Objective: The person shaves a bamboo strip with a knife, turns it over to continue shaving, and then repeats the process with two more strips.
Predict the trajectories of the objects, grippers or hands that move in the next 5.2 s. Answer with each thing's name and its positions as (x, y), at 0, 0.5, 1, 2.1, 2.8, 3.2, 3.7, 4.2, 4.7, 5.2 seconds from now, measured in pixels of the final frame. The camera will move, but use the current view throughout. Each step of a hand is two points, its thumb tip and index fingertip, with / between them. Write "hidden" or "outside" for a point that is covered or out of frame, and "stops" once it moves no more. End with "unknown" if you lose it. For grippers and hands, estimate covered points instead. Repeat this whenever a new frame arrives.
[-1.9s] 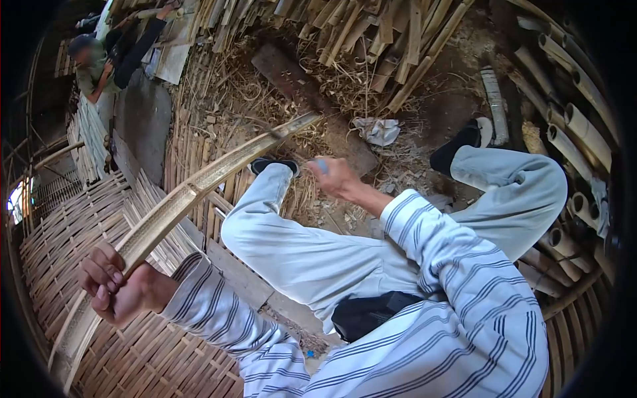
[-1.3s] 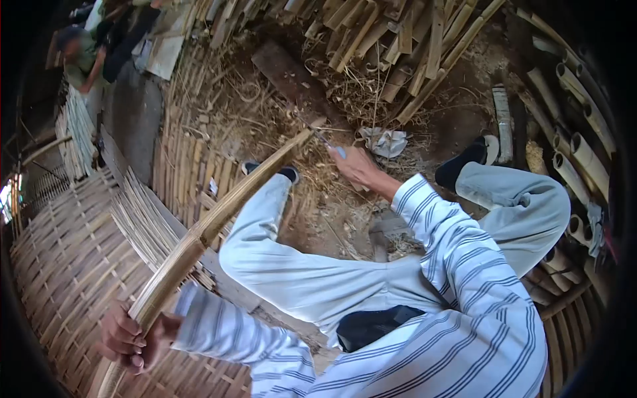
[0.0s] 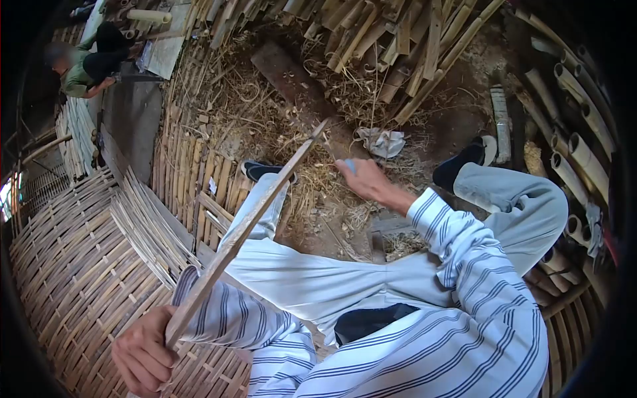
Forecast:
long split bamboo strip: (231, 245) (212, 236) (190, 219) (184, 218) (157, 304) (170, 320) (183, 326) (187, 289) (197, 280) (194, 279)
long knife with pale blue handle: (324, 145) (287, 159) (305, 152) (351, 144) (298, 157) (394, 125) (351, 142) (267, 212) (297, 171) (306, 147)
left hand: (155, 386)/(165, 386) (141, 372)/(135, 362) (113, 329)/(112, 331) (111, 315)/(109, 319) (81, 359)/(89, 342) (87, 374)/(105, 376) (119, 377)/(121, 367) (124, 354)/(141, 358) (133, 361)/(150, 367) (130, 360)/(148, 365)
right hand: (338, 163)/(351, 178) (319, 184)/(331, 195) (327, 170)/(337, 179) (366, 169)/(375, 176) (337, 193)/(347, 211) (409, 166)/(406, 193) (376, 181)/(379, 203) (303, 229)/(313, 229) (311, 195)/(321, 204) (321, 175)/(331, 189)

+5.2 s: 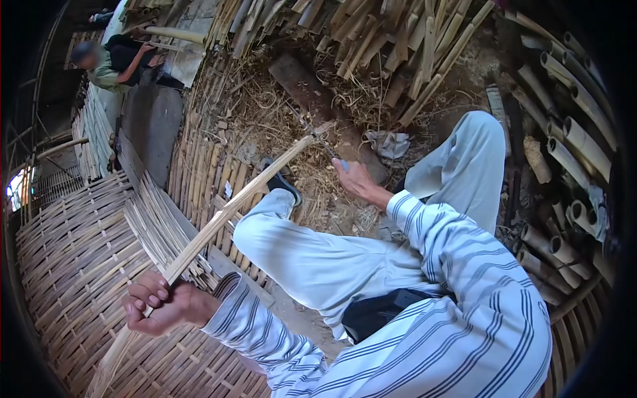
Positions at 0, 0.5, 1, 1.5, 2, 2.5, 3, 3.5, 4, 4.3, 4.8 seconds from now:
long split bamboo strip: (211, 229) (218, 216) (215, 221) (216, 229) (217, 230) (220, 222) (210, 213) (217, 197) (209, 201) (201, 203) (177, 243)
long knife with pale blue handle: (318, 139) (314, 147) (301, 153) (297, 155) (303, 149) (303, 149) (309, 143) (320, 140) (331, 139) (352, 133) (356, 95)
left hand: (129, 303)/(147, 312) (126, 296)/(142, 305) (130, 300)/(142, 303) (137, 307)/(148, 310) (140, 310)/(153, 314) (139, 309)/(151, 312) (120, 290)/(133, 295) (109, 279)/(123, 285) (108, 270)/(120, 276) (110, 265)/(120, 272) (119, 282)/(132, 287)
right hand: (332, 163)/(340, 178) (336, 162)/(342, 173) (324, 169)/(335, 177) (323, 183)/(335, 185) (324, 174)/(336, 184) (324, 169)/(335, 180) (326, 163)/(336, 172) (339, 160)/(347, 170) (352, 153)/(361, 160) (365, 149)/(373, 159) (365, 154)/(376, 151)

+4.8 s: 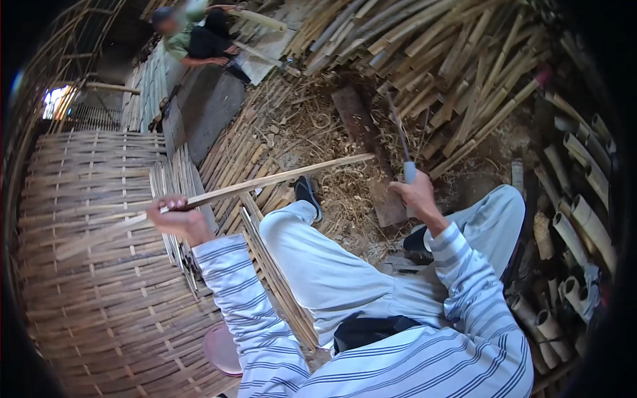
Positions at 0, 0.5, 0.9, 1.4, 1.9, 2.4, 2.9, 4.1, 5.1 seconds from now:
long split bamboo strip: (224, 192) (181, 172) (175, 96) (199, 43) (176, 39) (170, 54) (206, 103) (205, 84) (399, 166)
long knife with pale blue handle: (401, 134) (428, 163) (422, 153) (433, 147) (436, 144) (434, 147) (436, 149) (444, 141) (448, 144)
left hand: (154, 200)/(165, 210) (157, 162)/(157, 155) (175, 79)/(163, 77) (191, 34)/(204, 21) (102, 24)/(152, 5) (92, 31)/(129, 11) (221, 87)/(203, 92) (226, 103)/(199, 80) (393, 182)/(409, 155)
right hand: (394, 184)/(404, 184) (409, 204)/(419, 207) (407, 188)/(417, 197) (416, 179)/(422, 188) (419, 173)/(425, 184) (418, 175)/(423, 186) (417, 176)/(424, 187) (421, 169)/(426, 177) (424, 154)/(415, 149)

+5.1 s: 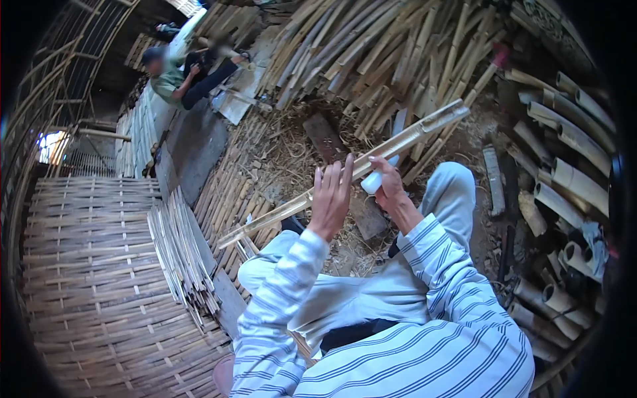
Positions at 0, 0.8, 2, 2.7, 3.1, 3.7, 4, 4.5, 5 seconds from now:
long split bamboo strip: (348, 173) (309, 197) (199, 181) (216, 177) (218, 174) (227, 154) (225, 161) (228, 168) (225, 178)
long knife with pale blue handle: (394, 144) (383, 147) (365, 160) (361, 163) (342, 180) (344, 175) (346, 176) (346, 175) (334, 170)
left hand: (345, 189)/(350, 161) (221, 235)/(237, 225) (194, 167)/(203, 176) (190, 167)/(200, 176) (194, 161)/(201, 173) (193, 141)/(200, 151) (189, 150)/(197, 160) (190, 158)/(199, 169) (188, 174)/(194, 184)
right hand: (372, 159)/(365, 156) (378, 156)/(375, 152) (363, 188)/(372, 197) (365, 182)/(372, 195) (356, 203)/(360, 208) (353, 189)/(359, 202) (356, 193)/(363, 206) (353, 186)/(359, 199) (338, 182)/(345, 192)

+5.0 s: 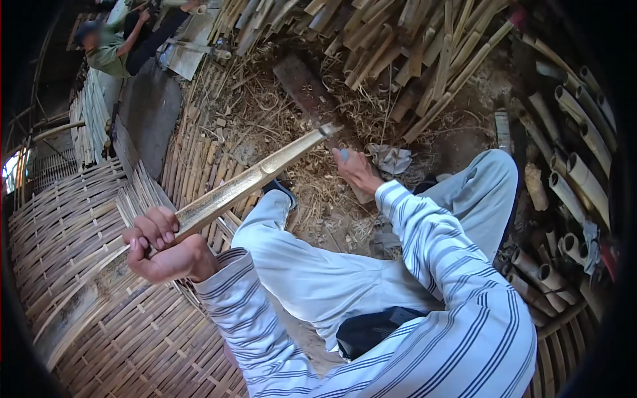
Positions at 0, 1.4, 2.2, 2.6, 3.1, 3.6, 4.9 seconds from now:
long split bamboo strip: (187, 220) (143, 270) (167, 297) (177, 309) (186, 316) (180, 318) (183, 306)
long knife with pale blue handle: (326, 134) (262, 159) (249, 181) (249, 188) (258, 186) (275, 174) (260, 184)
left hand: (130, 241)/(146, 248) (141, 243)/(163, 250) (164, 268)/(187, 274) (177, 279)/(201, 280) (177, 286)/(208, 288) (175, 287)/(202, 289) (182, 271)/(205, 276)
right hand: (335, 152)/(343, 161) (311, 207)/(324, 219) (299, 236)/(319, 231) (300, 241)/(320, 236) (307, 233)/(325, 232) (308, 224)/(324, 224) (320, 227)/(336, 228)

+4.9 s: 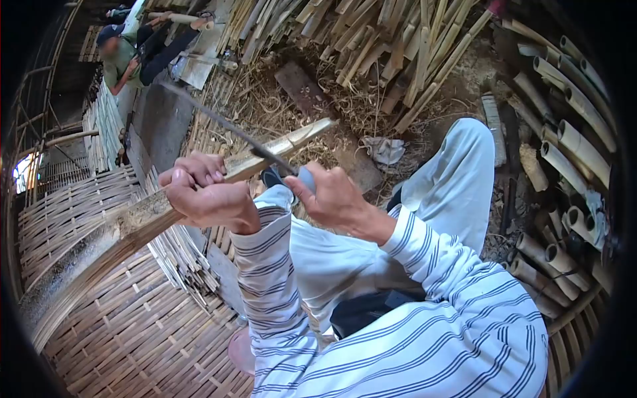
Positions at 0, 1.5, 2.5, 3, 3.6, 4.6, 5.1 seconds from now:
long split bamboo strip: (169, 204) (181, 223) (183, 227) (185, 230) (186, 229) (206, 172) (215, 171)
long knife with pale blue handle: (249, 140) (254, 149) (286, 151) (311, 142) (321, 136) (329, 121) (340, 131)
left hand: (175, 172)/(192, 181) (178, 198)/(197, 206) (185, 197)/(200, 202) (187, 202)/(205, 206) (172, 211)/(186, 224) (149, 187)/(158, 197) (150, 188)/(160, 197)
right hand: (297, 175)/(315, 184) (295, 187)/(314, 189) (316, 180)/(330, 186) (321, 177)/(334, 184) (336, 163)/(346, 177) (333, 134)/(341, 145) (349, 142)/(358, 150)

